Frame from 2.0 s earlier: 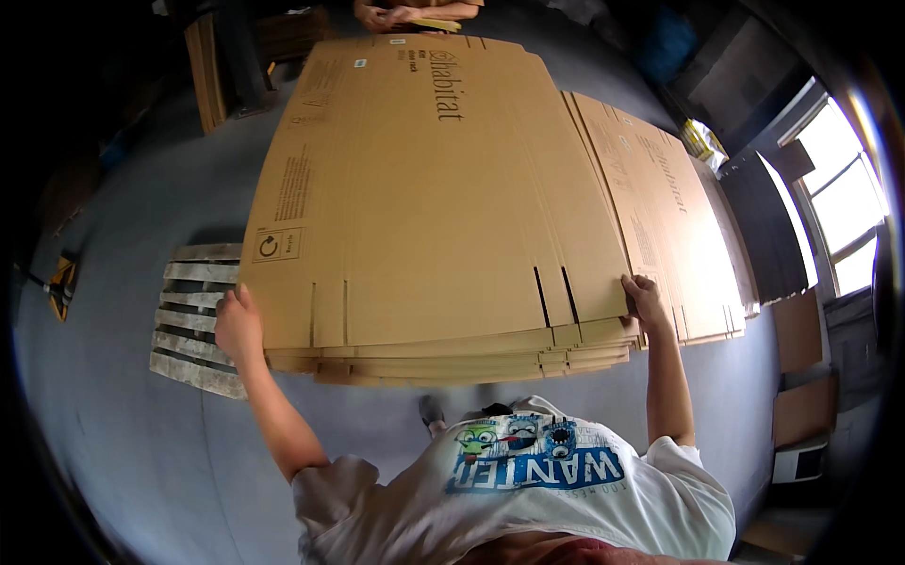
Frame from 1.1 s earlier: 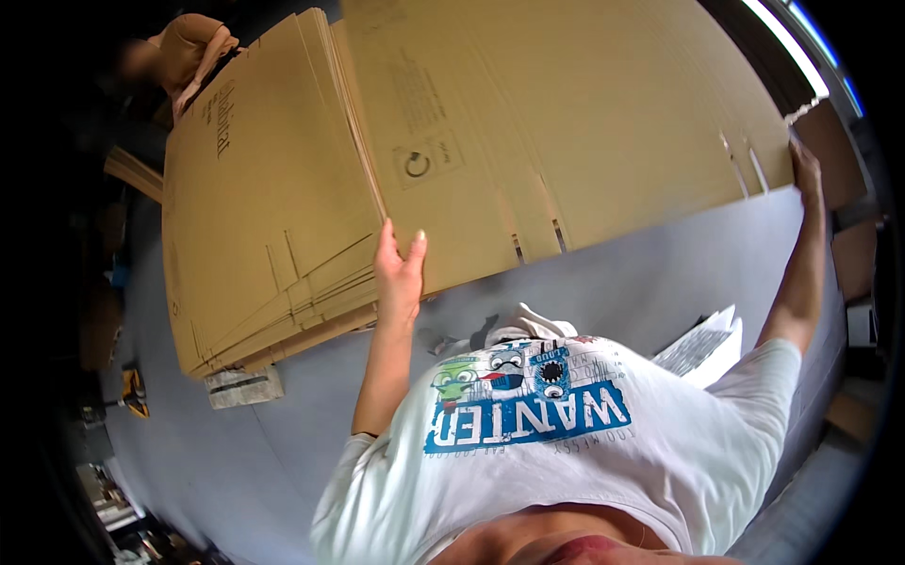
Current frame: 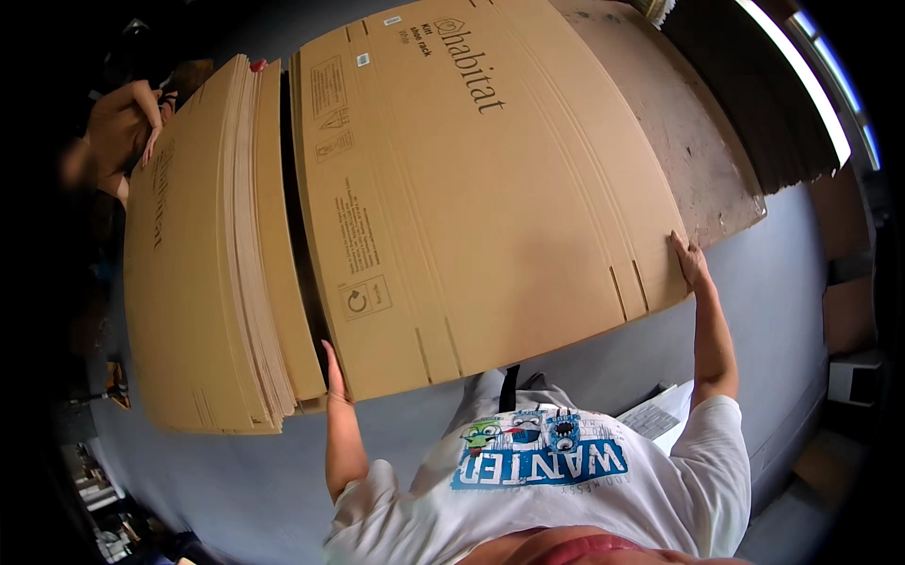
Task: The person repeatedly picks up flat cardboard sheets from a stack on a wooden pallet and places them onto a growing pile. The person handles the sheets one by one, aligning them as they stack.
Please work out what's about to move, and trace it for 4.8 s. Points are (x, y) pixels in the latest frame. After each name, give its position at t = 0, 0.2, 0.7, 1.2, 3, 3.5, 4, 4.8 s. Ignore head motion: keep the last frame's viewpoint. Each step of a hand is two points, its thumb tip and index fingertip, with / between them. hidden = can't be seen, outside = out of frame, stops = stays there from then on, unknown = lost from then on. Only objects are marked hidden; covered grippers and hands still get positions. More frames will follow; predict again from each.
bundle of flat cardboard sheets: hidden hidden (499, 207) (494, 187) (732, 119) (673, 148) (720, 139) (699, 34)
left hand: (326, 342)/(353, 330) (342, 351)/(367, 333) (326, 370)/(350, 352) (241, 511)/(228, 425) unknown
right hand: (675, 237)/(681, 244) (682, 234)/(680, 246) (688, 230)/(680, 245) (654, 243)/(642, 250) (786, 201)/(815, 187) (783, 179)/(820, 169) (780, 172)/(805, 161) unknown

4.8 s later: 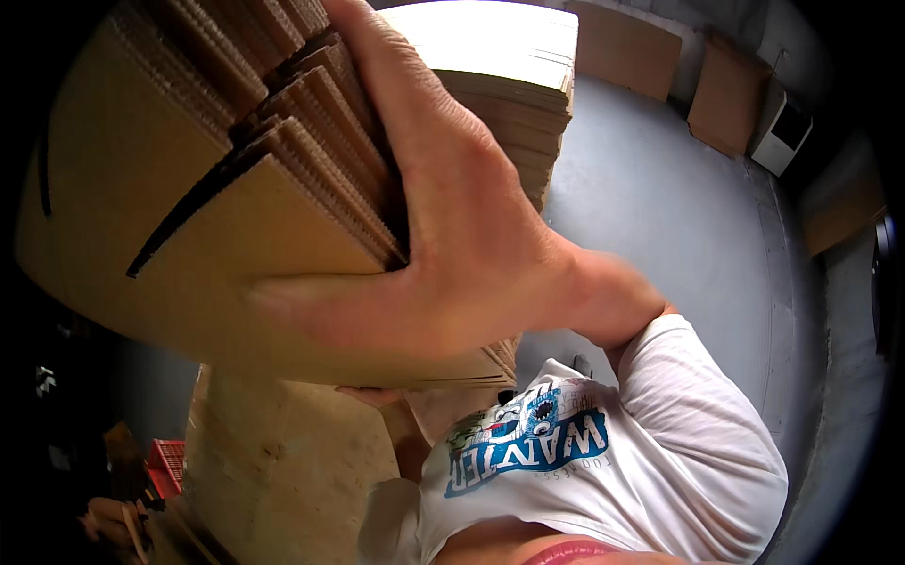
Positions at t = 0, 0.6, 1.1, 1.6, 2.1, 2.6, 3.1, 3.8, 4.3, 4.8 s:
bundle of flat cardboard sheets: (226, 212) (380, 105) (397, 97) (370, 59) (354, 95) (426, 165) (460, 64) (505, 85) (318, 90) (318, 90)
right hand: (317, 306)/(395, 15) (703, 134)/(676, 59) (716, 112)/(698, 71) (726, 59)/(700, 38) (584, 33)/(583, 53) (586, 38)/(570, 47) (594, 32)/(576, 40) (578, 33)/(570, 49) (540, 432)/(541, 426) outside

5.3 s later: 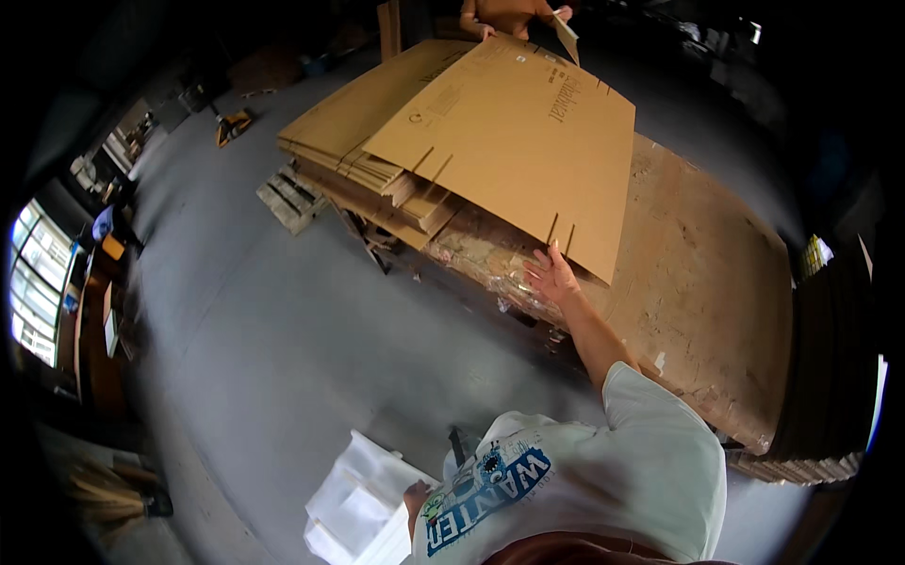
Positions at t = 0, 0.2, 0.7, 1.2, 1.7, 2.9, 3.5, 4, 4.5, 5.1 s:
flat printed cardboard sheet: (523, 141) (532, 123) (518, 105) (510, 108) (536, 144) hidden hidden hidden hidden hidden
left hand: (426, 475)/(431, 478) (398, 460)/(397, 464) (382, 260)/(363, 224) (468, 243)/(481, 227) (471, 254)/(483, 243) (287, 368)/(298, 380) (200, 321)/(209, 330) (185, 296)/(195, 299) (167, 253)/(171, 258) (151, 240)/(153, 243)
right hand: (570, 242)/(553, 249) (595, 225)/(572, 226) (592, 204)/(595, 204) (621, 327)/(618, 323) (601, 342)/(597, 348) (339, 233)/(343, 235) (264, 239)/(264, 238) (215, 220)/(216, 221) (191, 224)/(193, 226) (167, 210)/(168, 211)

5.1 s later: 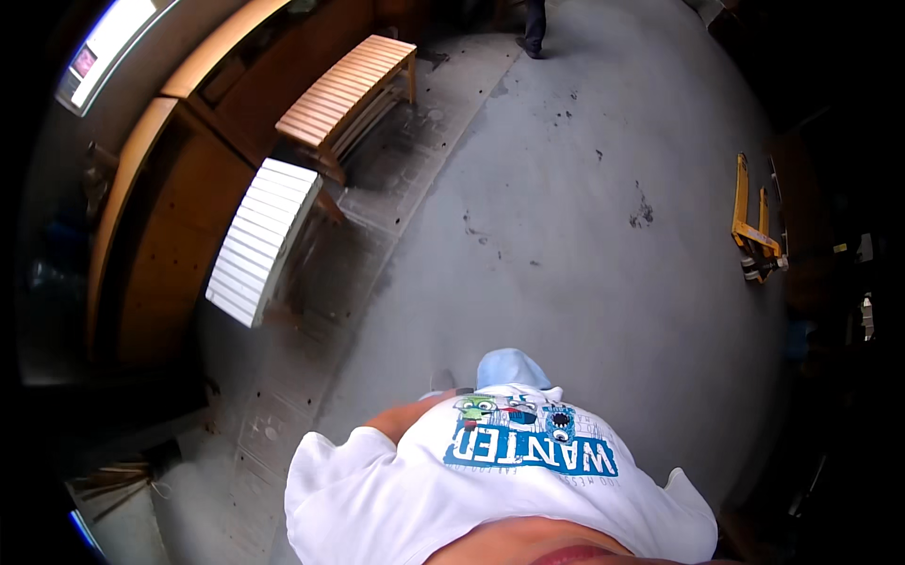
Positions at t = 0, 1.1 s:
left hand: (476, 402)/(470, 403) (414, 21)/(417, 29)
right hand: (585, 406)/(582, 411) (523, 47)/(524, 50)

